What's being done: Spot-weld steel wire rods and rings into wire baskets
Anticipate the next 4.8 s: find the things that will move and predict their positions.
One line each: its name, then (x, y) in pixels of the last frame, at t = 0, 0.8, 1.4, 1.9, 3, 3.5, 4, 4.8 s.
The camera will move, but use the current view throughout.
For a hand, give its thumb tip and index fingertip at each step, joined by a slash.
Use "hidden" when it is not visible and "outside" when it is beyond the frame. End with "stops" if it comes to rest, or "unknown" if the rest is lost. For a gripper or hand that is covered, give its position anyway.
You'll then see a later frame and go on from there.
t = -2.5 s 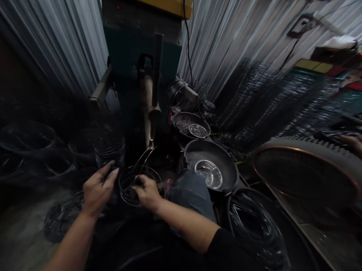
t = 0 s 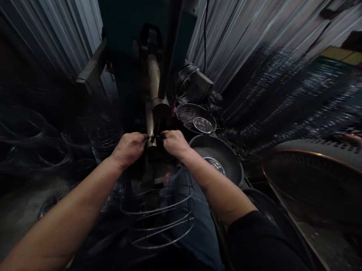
steel wire basket: (158, 199) (160, 197) (157, 196) (156, 194) hidden hidden (157, 179) (143, 177)
small metal wire piece: hidden hidden hidden hidden hidden hidden (221, 173) (162, 166)
right hand: (163, 139)/(158, 138) (162, 139)/(164, 137) (164, 138)/(167, 137) (165, 138)/(171, 138) (241, 185)/(243, 183) unknown

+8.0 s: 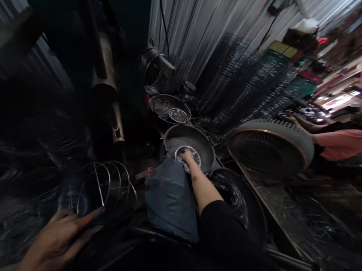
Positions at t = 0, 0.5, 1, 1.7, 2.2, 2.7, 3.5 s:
steel wire basket: (99, 192) (109, 172) (103, 174) (93, 169) (90, 155) (90, 152) (92, 150)
small metal wire piece: hidden hidden hidden (119, 153) (113, 137) (114, 134) hidden
left hand: (90, 229)/(100, 208) (110, 183)/(105, 175) (84, 177)/(82, 173) (76, 175)/(68, 168) (71, 155)/(69, 152) (73, 151)/(72, 149) (69, 149)/(71, 146)

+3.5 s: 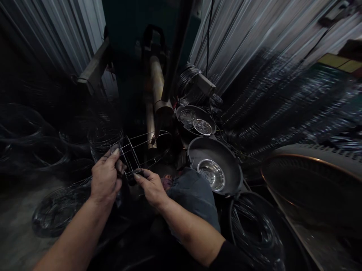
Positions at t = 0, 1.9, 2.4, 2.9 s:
steel wire basket: hidden (75, 217) (75, 217) (68, 204)

